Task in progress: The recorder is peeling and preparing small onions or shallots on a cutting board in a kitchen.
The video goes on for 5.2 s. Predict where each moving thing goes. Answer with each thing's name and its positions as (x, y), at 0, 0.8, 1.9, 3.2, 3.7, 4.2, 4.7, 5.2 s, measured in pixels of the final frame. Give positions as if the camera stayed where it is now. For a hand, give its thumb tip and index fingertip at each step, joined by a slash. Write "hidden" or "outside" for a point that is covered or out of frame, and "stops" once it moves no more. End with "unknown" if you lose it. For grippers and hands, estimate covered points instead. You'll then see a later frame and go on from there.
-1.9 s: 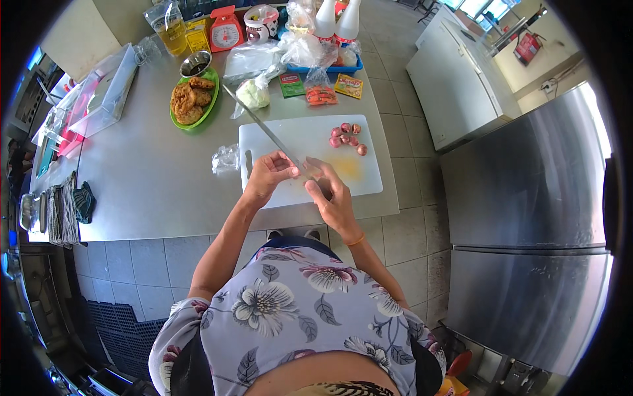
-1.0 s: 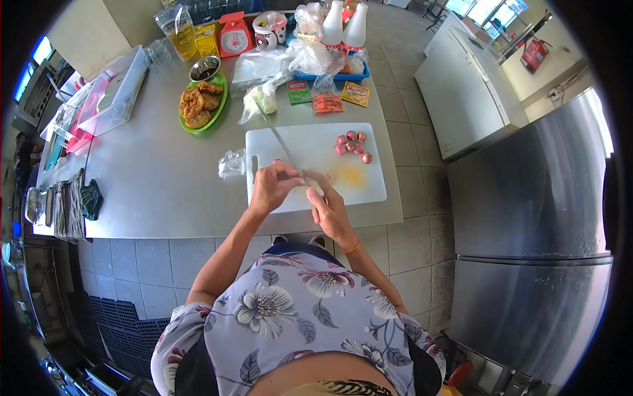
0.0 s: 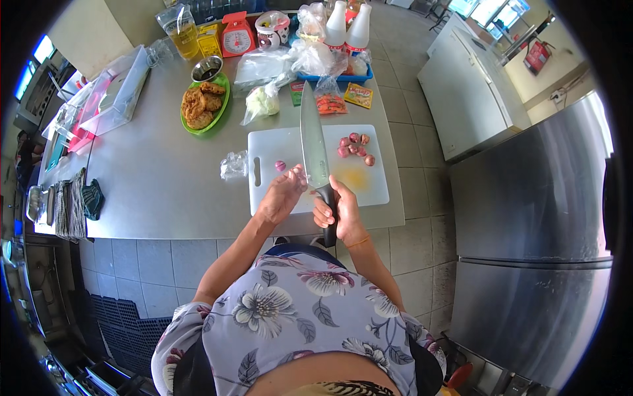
large kitchen knife with black handle: (316, 161) (310, 159) (309, 167) (302, 166) (304, 164) (313, 162) (302, 160) (310, 159)
small pink shallot: (298, 175) (299, 175) (309, 178) stops
left hand: (292, 172)/(301, 167) (296, 173)/(302, 166) (311, 181)/(312, 174) (313, 180)/(314, 169) (313, 180)/(314, 173) (313, 178)/(314, 170) (312, 178)/(312, 175) (313, 177)/(317, 173)
right hand: (334, 175)/(320, 194) (325, 179)/(321, 185) (323, 188)/(317, 178) (325, 193)/(325, 174) (325, 191)/(322, 175) (329, 186)/(321, 175) (323, 189)/(319, 177) (327, 184)/(325, 173)

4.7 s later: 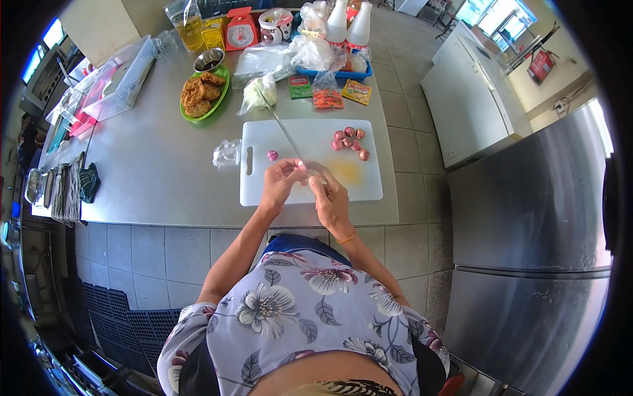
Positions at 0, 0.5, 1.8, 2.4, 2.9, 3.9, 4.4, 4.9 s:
large kitchen knife with black handle: (294, 148) (302, 148) (304, 157) (313, 152) (302, 156) (309, 155) (294, 156) (299, 152)

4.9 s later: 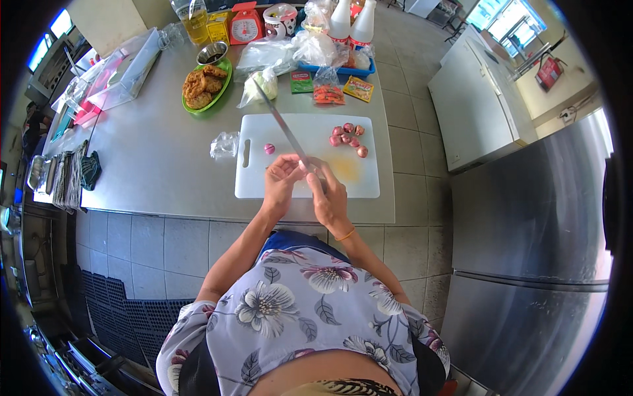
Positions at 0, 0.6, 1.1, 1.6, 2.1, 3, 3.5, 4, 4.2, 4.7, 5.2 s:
large kitchen knife with black handle: (295, 146) (292, 144) (308, 139) (307, 139) (305, 136) (314, 141) (298, 143) (312, 145) (320, 146) (318, 147) (313, 143)
right hand: (309, 175)/(313, 159) (307, 177)/(313, 164) (317, 167)/(312, 157) (319, 169)/(316, 156) (317, 169)/(311, 157) (324, 166)/(324, 158) (315, 175)/(317, 160) (326, 168)/(317, 165) (334, 167)/(320, 172) (336, 164)/(320, 177) (323, 163)/(317, 164)

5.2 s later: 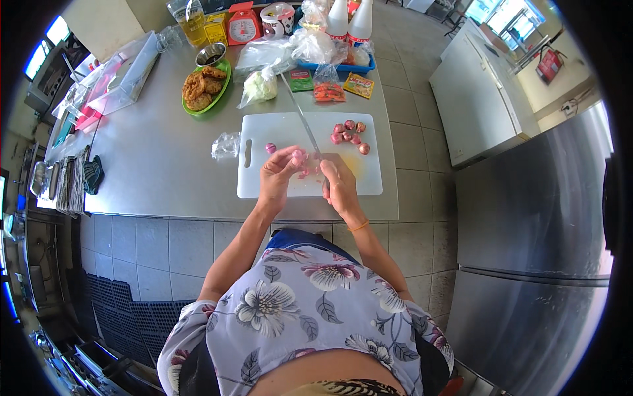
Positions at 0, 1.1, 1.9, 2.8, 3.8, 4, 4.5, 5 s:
large kitchen knife with black handle: (314, 142) (299, 146) (295, 142) (311, 140) (324, 127) (316, 129) (290, 139) (291, 137)
small pink shallot: (298, 156) (297, 159) (272, 161) (267, 143) (271, 148) stops
round reddish shallot: (364, 148) (364, 148) (364, 148) (364, 148) (313, 161) (307, 165) (299, 157) (300, 156)
left hand: (297, 158)/(298, 147) (297, 162)/(298, 153) (273, 163)/(273, 153) (274, 157)/(270, 141) (306, 150)/(318, 163) (300, 155)/(312, 164) (301, 160)/(299, 145) (304, 159)/(297, 146)
right hand: (324, 161)/(319, 162) (311, 168)/(307, 157) (309, 169)/(305, 168) (313, 169)/(320, 166) (320, 166)/(316, 162) (314, 169)/(311, 163) (312, 171)/(312, 155) (309, 171)/(314, 151)

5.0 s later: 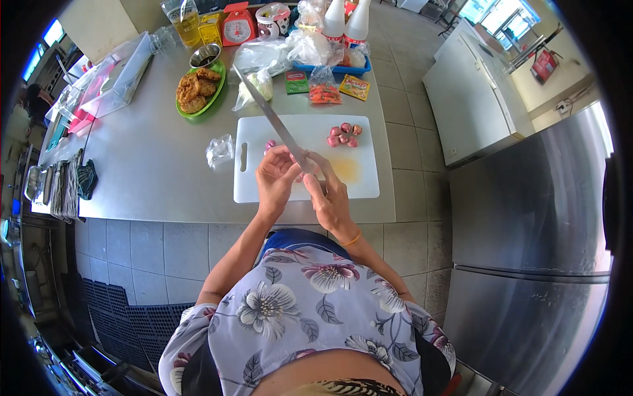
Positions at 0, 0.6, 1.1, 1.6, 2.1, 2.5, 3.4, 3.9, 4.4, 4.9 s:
large kitchen knife with black handle: (289, 141) (305, 139) (321, 143) (321, 144) (301, 148) (263, 143) (265, 127) (282, 128) (293, 135) (268, 134)
round reddish shallot: (298, 159) (303, 162) (300, 156) (299, 156) (277, 153) (280, 150) (277, 148) (281, 152) (274, 152) (282, 153)
left hand: (302, 163)/(295, 150) (306, 168)/(299, 153) (296, 161)/(299, 146) (299, 161)/(299, 146) (278, 156)/(277, 141) (282, 157)/(281, 144) (279, 156)/(282, 140) (285, 159)/(284, 144) (276, 156)/(279, 144) (281, 161)/(282, 145)
right hand: (308, 175)/(312, 155) (318, 160)/(309, 160) (342, 152)/(325, 171) (339, 158)/(321, 171) (315, 164)/(308, 174) (289, 170)/(295, 152) (285, 160)/(285, 147) (293, 159)/(295, 148) (305, 164)/(302, 159) (283, 168)/(293, 152)

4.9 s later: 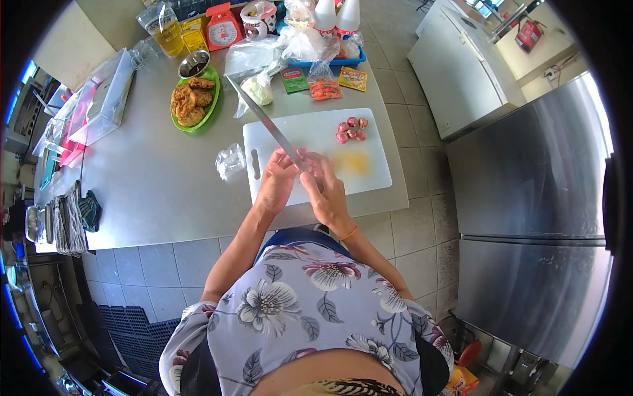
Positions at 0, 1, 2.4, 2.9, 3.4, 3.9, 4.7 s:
large kitchen knife with black handle: (283, 142) (313, 137) (310, 140) (290, 144) (313, 147) (291, 161) (297, 158)
round reddish shallot: (299, 158) (296, 157) (300, 164) (301, 167) (309, 170) (311, 173) (314, 172)
left hand: (299, 166)/(296, 149) (298, 161)/(296, 148) (300, 170)/(297, 149) (302, 168)/(297, 152) (309, 176)/(303, 155) (311, 177)/(300, 154) (315, 177)/(297, 153)
right hand: (304, 174)/(310, 156) (332, 150)/(321, 172) (323, 164)/(313, 158) (315, 178)/(313, 162) (330, 173)/(319, 165) (323, 187)/(321, 168) (324, 182)/(323, 167)

